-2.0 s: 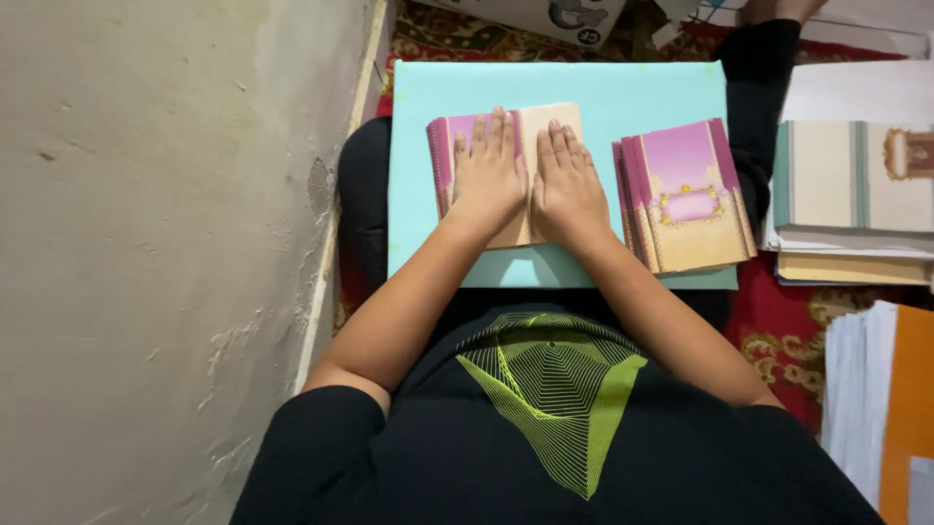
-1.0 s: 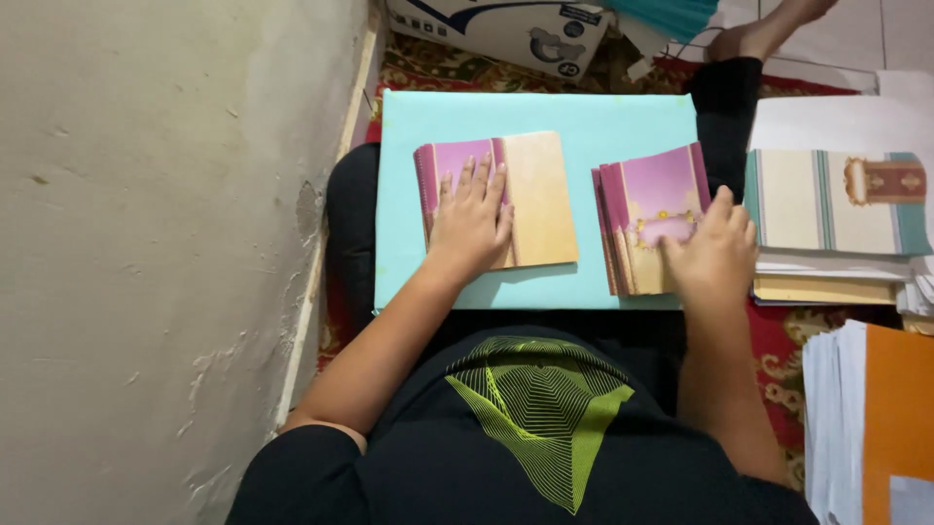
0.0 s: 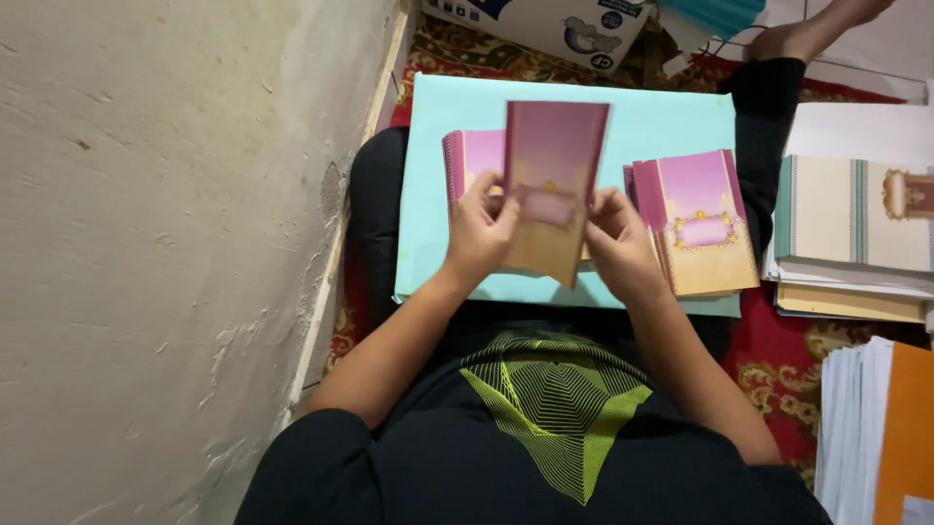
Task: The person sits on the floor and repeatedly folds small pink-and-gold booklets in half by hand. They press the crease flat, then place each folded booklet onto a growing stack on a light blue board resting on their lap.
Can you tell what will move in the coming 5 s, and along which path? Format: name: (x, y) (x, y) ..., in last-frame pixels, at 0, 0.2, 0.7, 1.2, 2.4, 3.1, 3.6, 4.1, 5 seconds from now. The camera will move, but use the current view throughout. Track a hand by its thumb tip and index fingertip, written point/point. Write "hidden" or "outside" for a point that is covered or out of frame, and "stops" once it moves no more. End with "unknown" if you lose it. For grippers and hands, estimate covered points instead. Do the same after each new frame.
pink-and-gold booklet: (550, 195) (534, 185) (531, 193) (526, 195) stops
left hand: (519, 192)/(518, 193) (475, 189)/(468, 179) (512, 218)/(490, 171) (524, 221)/(488, 172) (514, 158)/(507, 126) (541, 219)/(543, 182) (533, 176)/(531, 138) (529, 219)/(534, 176) (520, 178)/(507, 135)
right hand: (572, 223)/(593, 218) (577, 210)/(580, 196) (580, 213)/(576, 187) (571, 219)/(573, 199) (529, 198)/(526, 152) (543, 222)/(551, 179) (543, 222)/(550, 179) (539, 185)/(552, 142) (546, 207)/(563, 166)

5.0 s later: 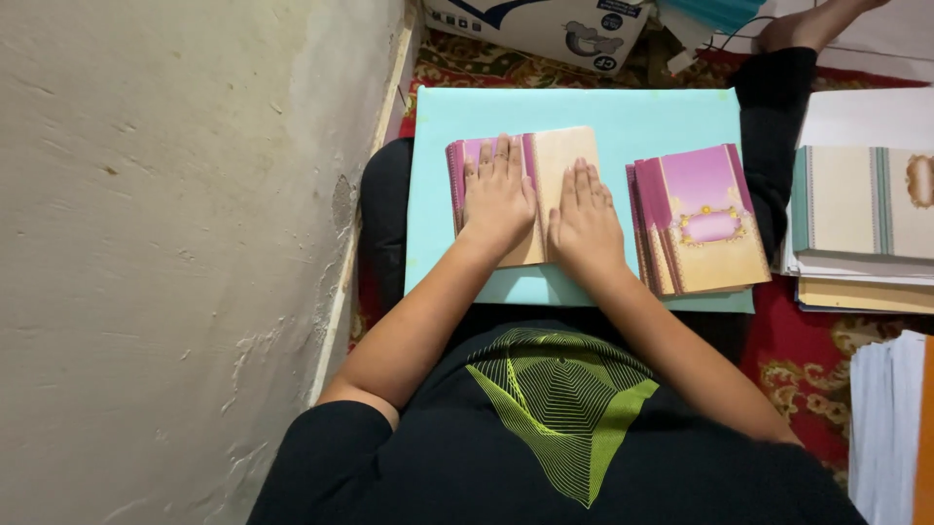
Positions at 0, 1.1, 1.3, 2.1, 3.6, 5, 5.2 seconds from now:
pink-and-gold booklet: (709, 217) (709, 217) (709, 217) (707, 219) (536, 201) (529, 199) (531, 194)
left hand: (528, 184)/(515, 142) (545, 211)/(532, 166) (542, 210)/(530, 165) (541, 213)/(530, 170) (503, 220)/(475, 165) (518, 181)/(513, 148) (517, 180)/(512, 143)
right hand: (554, 212)/(571, 171) (565, 221)/(579, 178) (607, 234)/(621, 193) (714, 240)/(746, 216) (593, 228)/(585, 190) (543, 217)/(528, 174) (545, 223)/(537, 181)

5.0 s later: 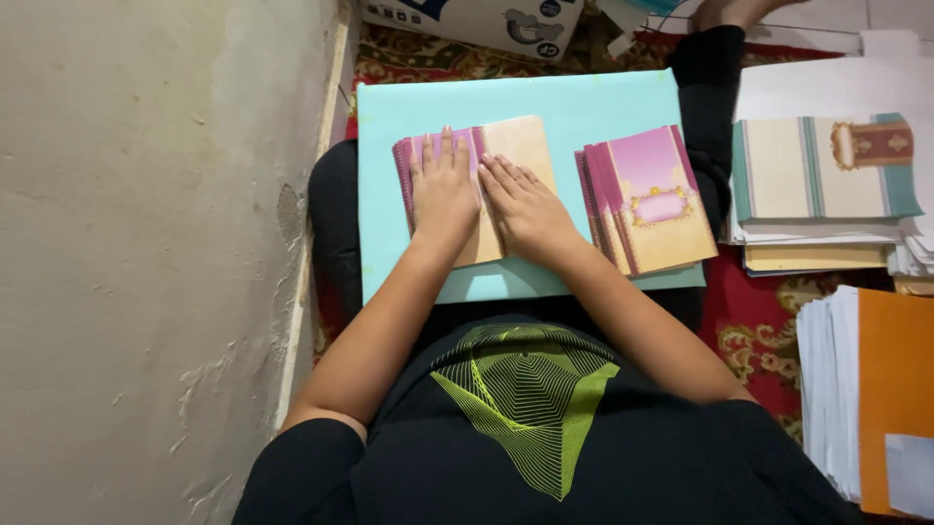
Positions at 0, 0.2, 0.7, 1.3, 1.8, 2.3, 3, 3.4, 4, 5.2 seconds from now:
pink-and-gold booklet: (658, 200) (658, 200) (658, 200) (658, 200) (658, 200) (658, 200) (658, 200) (658, 200) (661, 197) (530, 193)
left hand: (472, 173)/(463, 140) (471, 172)/(462, 135) (473, 175)/(461, 139) (470, 170)/(460, 137) (504, 211)/(497, 169) (485, 198)/(476, 154) (484, 193)/(472, 152) (498, 169)/(476, 131) (491, 175)/(475, 135) (526, 207)/(512, 209)
right hand: (499, 208)/(479, 166) (502, 214)/(489, 172) (484, 177)/(485, 133) (496, 186)/(490, 139) (517, 192)/(514, 144) (516, 197)/(514, 145) (502, 192)/(498, 145) (509, 208)/(510, 163) (639, 216)/(705, 181) (597, 206)/(551, 191)

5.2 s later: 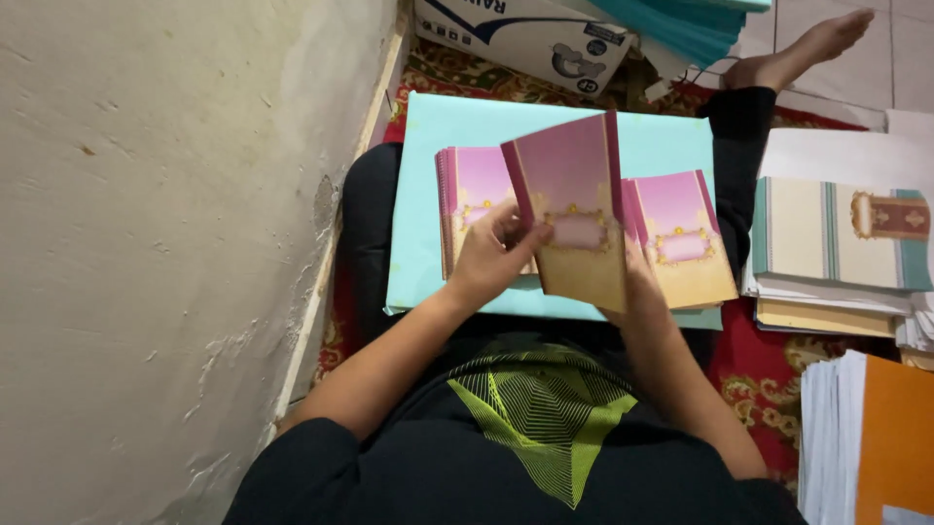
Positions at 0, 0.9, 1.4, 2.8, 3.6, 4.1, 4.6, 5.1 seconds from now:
stack of opened pink-and-gold booklets: (504, 211) (504, 211) (504, 211) (504, 211) (500, 218) (460, 212) (521, 184) (530, 200)
pink-and-gold booklet: (571, 216) (520, 209) (518, 209) (518, 213) (509, 218) hidden hidden hidden
left hand: (559, 229)/(544, 230) (503, 227)/(477, 185) (515, 240)/(478, 187) (510, 207)/(513, 163) (501, 208)/(493, 164) (417, 204)/(397, 189) (447, 208)/(436, 183) (470, 215)/(457, 166)
right hand: (625, 237)/(580, 218) (573, 236)/(578, 211) (561, 240)/(569, 219) (526, 213)/(522, 165) (550, 240)/(576, 198) (505, 229)/(533, 196) (580, 210)/(588, 178) (564, 209)/(571, 167)

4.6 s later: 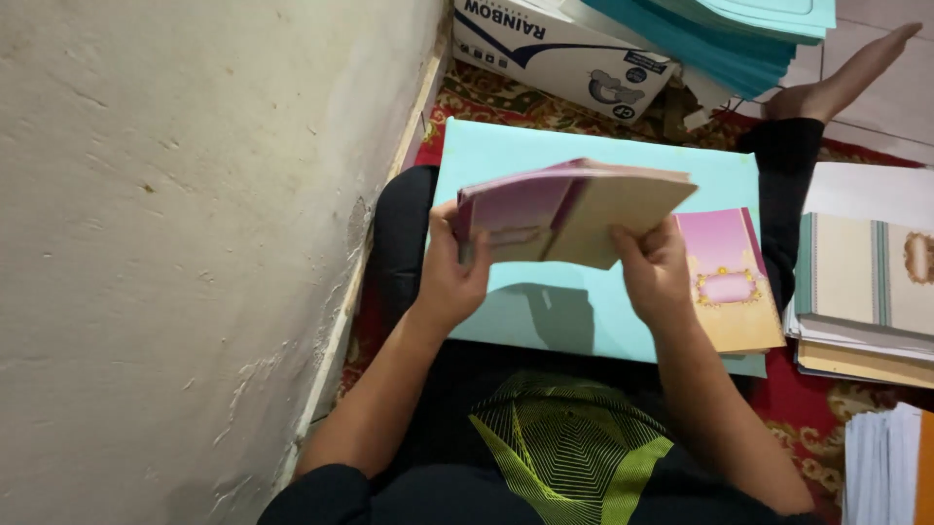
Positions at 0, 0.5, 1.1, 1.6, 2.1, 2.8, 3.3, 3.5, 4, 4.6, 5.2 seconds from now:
stack of opened pink-and-gold booklets: (566, 214) (577, 234) (580, 227) (583, 227) (568, 213) (558, 233) (547, 231) stops
left hand: (487, 233)/(478, 207) (510, 240)/(503, 193) (523, 236)/(525, 222) (522, 246)/(527, 234) (520, 219)/(509, 187) (508, 236)/(482, 197) (560, 253)/(564, 216) (559, 255)/(563, 218) (593, 363)/(580, 339) (587, 249)/(581, 241) (560, 231)/(558, 197)
right hand: (618, 238)/(629, 206) (605, 239)/(619, 200) (603, 245)/(606, 252) (593, 250)/(593, 251) (597, 228)/(607, 208) (597, 241)/(603, 223) (583, 241)/(619, 206) (584, 248)/(610, 192) (575, 246)/(578, 236) (574, 244)/(576, 234) (597, 273)/(598, 258)

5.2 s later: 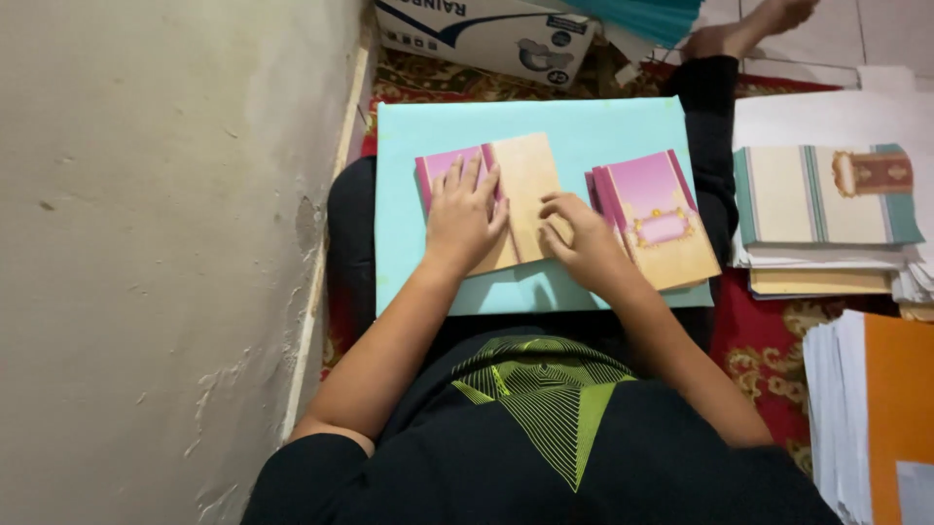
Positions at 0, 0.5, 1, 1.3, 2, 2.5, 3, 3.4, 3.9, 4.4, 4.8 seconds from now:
pink-and-gold booklet: (661, 222) (654, 219) (601, 206) (531, 212) (495, 202) stops
left hand: (504, 202)/(497, 168) (501, 204)/(496, 170) (550, 243)/(538, 209) (523, 227)/(519, 233) (459, 222)/(435, 185) (469, 228)/(438, 189) (481, 229)/(437, 189) (481, 231)/(437, 191) (483, 237)/(440, 193) (507, 209)/(505, 169) (501, 183)/(489, 145)
right hand: (544, 234)/(542, 220) (628, 244)/(686, 199) (638, 214)/(643, 210) (571, 231)/(553, 213) (547, 220)/(548, 189) (544, 214)/(541, 185) (543, 220)/(554, 195) (507, 227)/(491, 196) (513, 217)/(515, 175) stops

